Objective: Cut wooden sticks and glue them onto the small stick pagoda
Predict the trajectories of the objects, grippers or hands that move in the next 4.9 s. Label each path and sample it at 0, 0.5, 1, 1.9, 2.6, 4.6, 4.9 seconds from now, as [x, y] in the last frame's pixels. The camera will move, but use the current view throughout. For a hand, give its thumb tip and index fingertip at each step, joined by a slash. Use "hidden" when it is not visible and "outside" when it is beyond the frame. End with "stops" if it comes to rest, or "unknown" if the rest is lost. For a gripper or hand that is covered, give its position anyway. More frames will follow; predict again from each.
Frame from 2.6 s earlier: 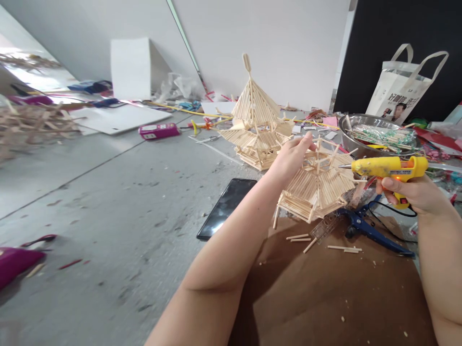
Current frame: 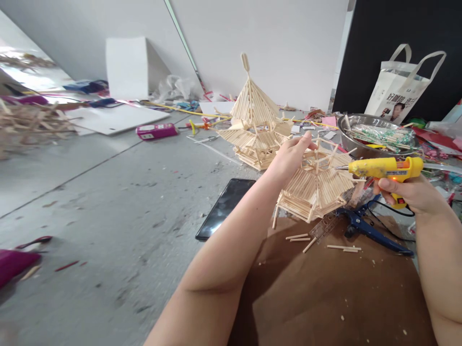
yellow hot glue gun: [390, 170] [390, 170] [390, 170] [401, 169] [395, 170] [369, 169] [364, 170]
right hand: [376, 182]/[376, 186] [375, 182]/[376, 186] [376, 181]/[376, 187] [387, 180]/[382, 183] [382, 181]/[380, 186] [356, 177]/[355, 183] [352, 180]/[353, 186]

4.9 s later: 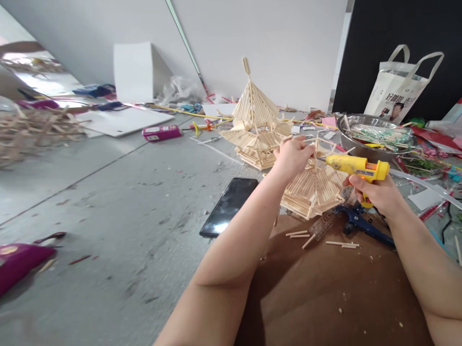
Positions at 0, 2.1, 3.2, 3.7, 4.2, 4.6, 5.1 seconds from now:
yellow hot glue gun: [360, 168] [373, 162] [419, 152] [399, 186] [392, 186] [392, 187] [398, 189]
small open-topped stick pagoda: [314, 185] [314, 185] [314, 185] [314, 185] [317, 183] [316, 181] [315, 173]
right hand: [349, 177]/[350, 184] [359, 168]/[358, 171] [411, 149]/[408, 153] [394, 174]/[397, 179] [391, 182]/[398, 191] [386, 177]/[387, 178] [356, 163]/[358, 154]

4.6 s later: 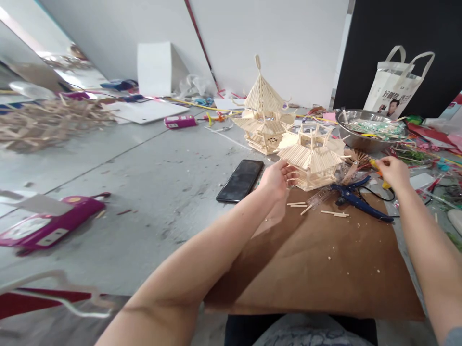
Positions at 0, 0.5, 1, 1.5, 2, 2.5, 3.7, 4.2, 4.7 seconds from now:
small open-topped stick pagoda: [311, 159] [311, 156] [308, 157] [309, 159] [308, 160] [313, 166] [311, 172] [308, 167] [308, 167]
blue cutting pliers: [348, 194] [348, 194] [348, 194] [348, 194] [348, 194] [349, 204] [358, 196] stops
clear plastic ruler: [320, 196] [320, 196] [320, 196] [320, 196] [320, 196] [320, 196] [335, 198] stops
left hand: [289, 162]/[292, 164] [284, 151]/[288, 155] [280, 149]/[282, 149] [279, 146]/[281, 149] [279, 146]/[285, 148] [283, 150]/[289, 152] [277, 150]/[276, 154] [300, 133]/[303, 138] [306, 141]/[305, 143]
right hand: [375, 162]/[377, 164] [348, 148]/[351, 141] [341, 150]/[341, 150] [343, 156]/[345, 153] [343, 163]/[343, 157] [354, 209]/[350, 200] [316, 214]/[309, 211] [314, 216]/[314, 221] [315, 216]/[314, 222]

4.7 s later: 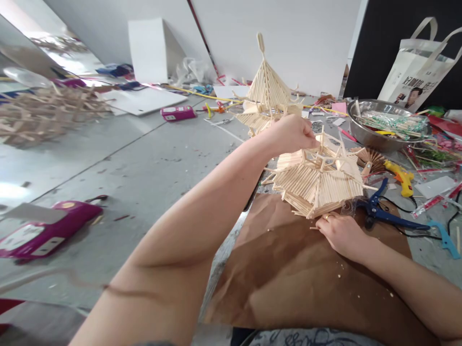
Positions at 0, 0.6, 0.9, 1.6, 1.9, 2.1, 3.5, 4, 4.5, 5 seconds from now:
clear plastic ruler: [347, 209] [347, 210] [344, 225] stops
short wooden stick: hidden [323, 221] [352, 188] [328, 145] stops
left hand: [317, 145]/[315, 145] [319, 137]/[313, 145] [320, 141]/[313, 146] [319, 148]/[319, 149] [319, 147]/[318, 151] [320, 147]/[319, 150] [325, 136]/[322, 143] [322, 141]/[316, 146] [323, 146]/[318, 148] [325, 147]/[319, 149]
right hand: [323, 227]/[322, 231] [327, 234]/[328, 239] [357, 193]/[351, 196] [339, 146]/[333, 148] [340, 147]/[332, 147] [337, 140]/[322, 128] [334, 144]/[330, 146] stops

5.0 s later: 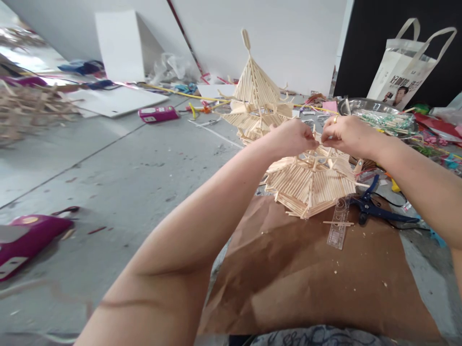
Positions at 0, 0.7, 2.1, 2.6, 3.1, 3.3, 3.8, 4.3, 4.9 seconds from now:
yellow hot glue gun: [394, 184] [394, 184] [420, 136] [392, 116] [380, 132] [376, 138] [371, 139] stops
short wooden stick: [320, 143] hidden [311, 129] stops
right hand: [325, 143]/[320, 146] [360, 130]/[354, 122] [416, 142]/[413, 149] [382, 141]/[378, 140] unknown

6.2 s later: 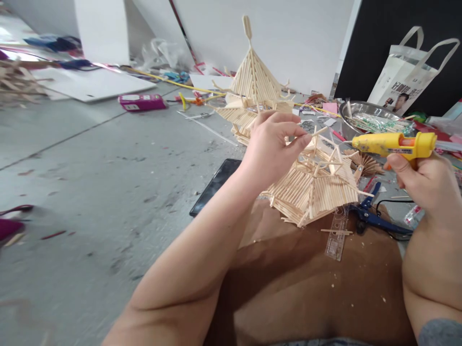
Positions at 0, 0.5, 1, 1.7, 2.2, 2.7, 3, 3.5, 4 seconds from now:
yellow hot glue gun: [396, 146] [401, 144] [398, 146] [393, 146] [390, 147] [387, 147] stops
short wooden stick: [318, 132] [323, 140] [328, 148] stops
right hand: [389, 155]/[392, 171] [393, 153]/[394, 168] [390, 155]/[394, 169] [386, 156]/[386, 166] [382, 157]/[389, 172] [379, 158]/[393, 181] [378, 157]/[386, 178] [378, 157]/[382, 170] [377, 157]/[379, 168]

